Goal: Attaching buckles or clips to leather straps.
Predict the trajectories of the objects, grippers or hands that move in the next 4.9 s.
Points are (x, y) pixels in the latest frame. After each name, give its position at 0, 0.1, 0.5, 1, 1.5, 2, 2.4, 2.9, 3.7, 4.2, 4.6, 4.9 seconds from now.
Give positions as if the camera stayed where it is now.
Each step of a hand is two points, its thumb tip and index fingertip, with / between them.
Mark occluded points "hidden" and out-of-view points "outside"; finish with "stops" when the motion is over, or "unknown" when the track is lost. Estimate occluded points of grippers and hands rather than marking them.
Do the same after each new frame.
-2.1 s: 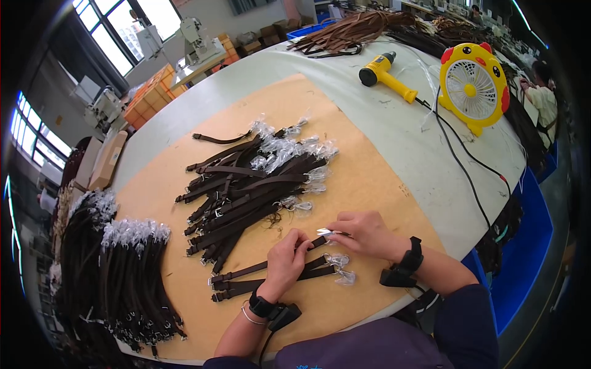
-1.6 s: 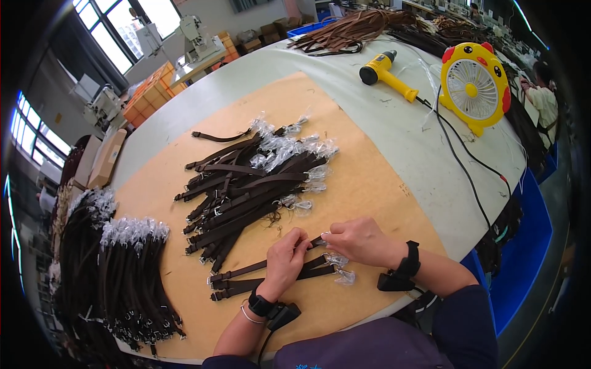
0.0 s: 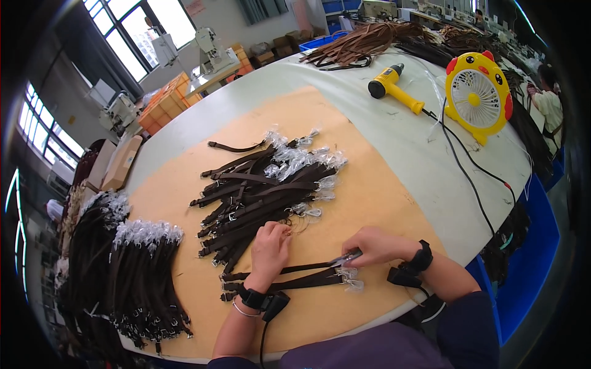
small metal thread snips: (349, 256) (350, 264) (301, 229) (350, 211) (361, 192) (360, 198) (320, 222) (323, 226) (328, 235) (322, 244) stops
dark brown leather strap with clip: (288, 269) (290, 277) (296, 285) stops
dark brown leather strap with clip: hidden hidden hidden hidden hidden (282, 247) (269, 238) (271, 255) (275, 250) stops
dark brown leather strap with clip: hidden hidden hidden hidden (223, 157) (289, 228) (283, 215) stops
clump of dark thread scraps: (295, 222) (295, 222) (287, 223) (346, 195) (370, 175) stops
left hand: (292, 238)/(292, 231) (289, 241)/(288, 230) (273, 229)/(272, 216) (271, 227)/(269, 223) (231, 158)/(228, 155) (307, 255)/(304, 248) (275, 235)/(280, 230) (285, 254)/(293, 245) (314, 244)/(309, 238) (312, 247)/(306, 244) stops
right hand: (344, 263)/(346, 255) (349, 272)/(352, 263) (310, 233)/(302, 225) (358, 213)/(347, 202) (361, 195)/(358, 188) (358, 202)/(355, 194) (321, 229)/(313, 220) (323, 230)/(316, 224) (330, 241)/(330, 233) (328, 248)/(325, 238) stops

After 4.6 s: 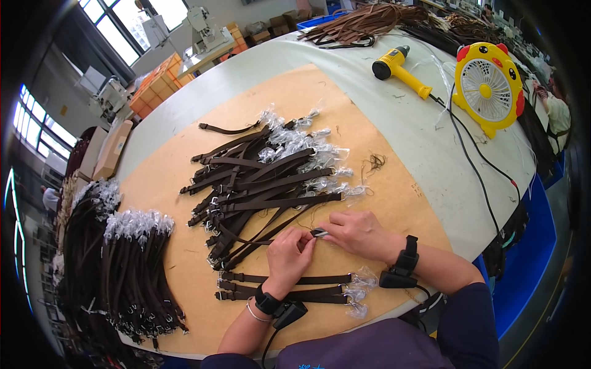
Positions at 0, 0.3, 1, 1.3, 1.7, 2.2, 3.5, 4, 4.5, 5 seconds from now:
small metal thread snips: (321, 233) (323, 234) (322, 234) (320, 236) (318, 235) (317, 236) (343, 222) (341, 219) (342, 219) (329, 229)
right hand: (329, 240)/(324, 228) (328, 239)/(325, 229) (329, 240)/(328, 232) (328, 241)/(330, 235) (326, 241)/(328, 235) (326, 240)/(330, 237) (336, 231)/(341, 223) (336, 226)/(341, 219) (335, 227)/(340, 218) (336, 235)/(336, 227)

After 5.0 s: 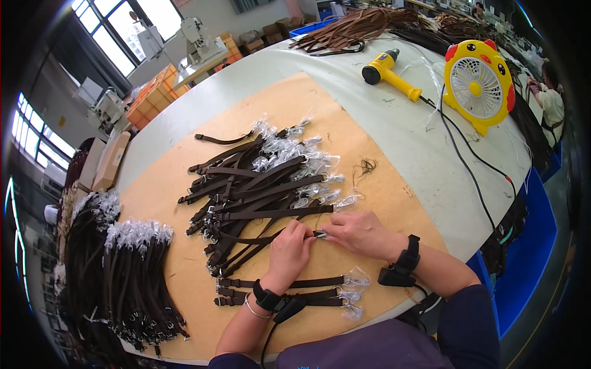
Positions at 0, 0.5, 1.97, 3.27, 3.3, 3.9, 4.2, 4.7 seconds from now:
small metal thread snips: (322, 234) (321, 234) (322, 235) (320, 235) (320, 235) (332, 225) (333, 227) (338, 222)
left hand: (312, 237)/(308, 235) (312, 232)/(306, 231) (312, 235)/(308, 234) (311, 234)/(306, 233) (311, 234)/(306, 233) (311, 246)/(309, 243) (304, 230)/(298, 223) (277, 224)/(273, 232)

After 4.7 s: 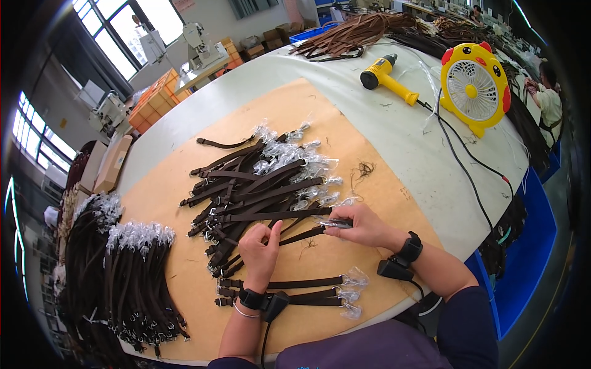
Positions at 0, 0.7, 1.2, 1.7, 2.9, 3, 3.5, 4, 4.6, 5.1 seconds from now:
small metal thread snips: (337, 223) (338, 220) (334, 230) (324, 255) (347, 197) (335, 211) (334, 217) (330, 225) (324, 216) (322, 231)
dark brown leather strap with clip: (281, 242) (271, 237) (276, 251) (274, 280) (297, 284) stops
dark brown leather strap with clip: (279, 215) (279, 215) (279, 215) (279, 215) (280, 210) (277, 222) (273, 244) stops
left hand: (277, 225)/(274, 234) (291, 232)/(288, 233) (299, 249)/(295, 249) (282, 278)/(275, 273) (280, 217)/(278, 208) (282, 227)/(280, 217) (299, 234)/(296, 221) (315, 234)/(310, 224) (318, 227)/(316, 225) (313, 226)/(311, 224)
right hand: (327, 234)/(332, 231) (332, 226)/(325, 211) (327, 235)/(331, 232) (324, 260)/(328, 256) (344, 199)/(341, 190) (336, 213)/(329, 203) (331, 222)/(327, 215) (328, 227)/(328, 219) (322, 222)/(323, 216) (332, 237)/(326, 224)

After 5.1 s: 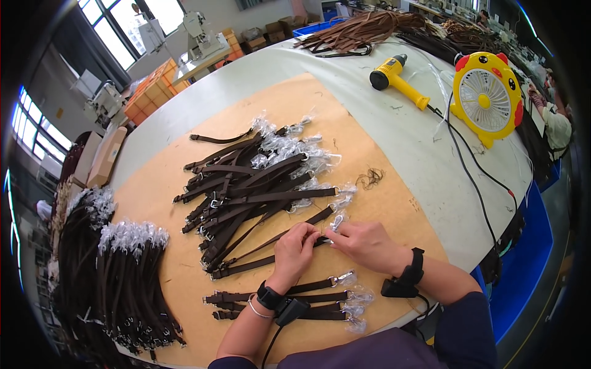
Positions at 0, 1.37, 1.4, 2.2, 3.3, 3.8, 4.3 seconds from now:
small metal thread snips: (326, 240) (325, 238) (325, 238) (328, 236) (324, 237) (341, 228) (344, 236)
left hand: (316, 233)/(313, 232) (315, 228)/(318, 232) (313, 227)/(317, 232) (314, 233)/(317, 227) (317, 229)/(316, 225) (314, 250)/(309, 240) (314, 253)/(310, 246)
right hand: (336, 247)/(331, 233) (340, 240)/(339, 240) (340, 240)/(339, 240) (335, 242)/(334, 234) (338, 239)/(336, 236) (333, 233)/(333, 221) (339, 244)/(346, 237)

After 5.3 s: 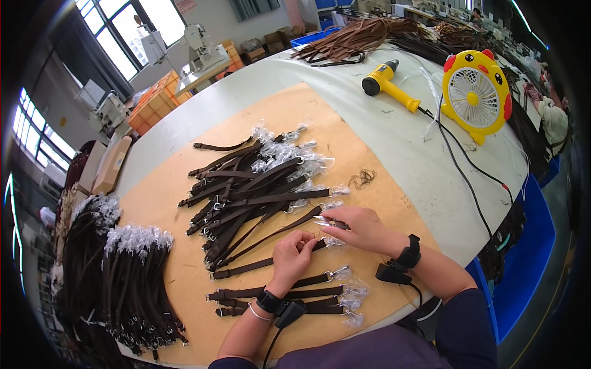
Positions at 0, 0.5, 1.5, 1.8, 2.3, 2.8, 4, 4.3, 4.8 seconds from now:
small metal thread snips: (332, 223) (324, 244) (333, 233) (325, 241) (321, 243) (321, 242) (351, 182) (347, 193) (367, 178)
dark brown leather strap with clip: (276, 260) (276, 261) (276, 260) (275, 261) (275, 262) (275, 260) (278, 263) (283, 276) (283, 276)
dark brown leather strap with clip: (274, 233) (274, 233) (274, 233) (274, 233) (274, 233) (274, 233) (274, 233) (274, 233) (279, 247)
left hand: (314, 241)/(311, 240) (313, 242)/(311, 242) (316, 238)/(312, 239) (312, 237)/(309, 240) (312, 239)/(311, 240) (312, 238)/(311, 239) (290, 263)/(295, 252) (296, 260)/(293, 252) (293, 244)/(301, 236)
right hand: (327, 229)/(327, 219) (332, 249)/(330, 241) (337, 238)/(337, 232) (332, 247)/(327, 238) (328, 247)/(323, 241) (329, 248)/(326, 243) (345, 190)/(343, 200) (346, 196)/(345, 202) (364, 186)/(363, 189)

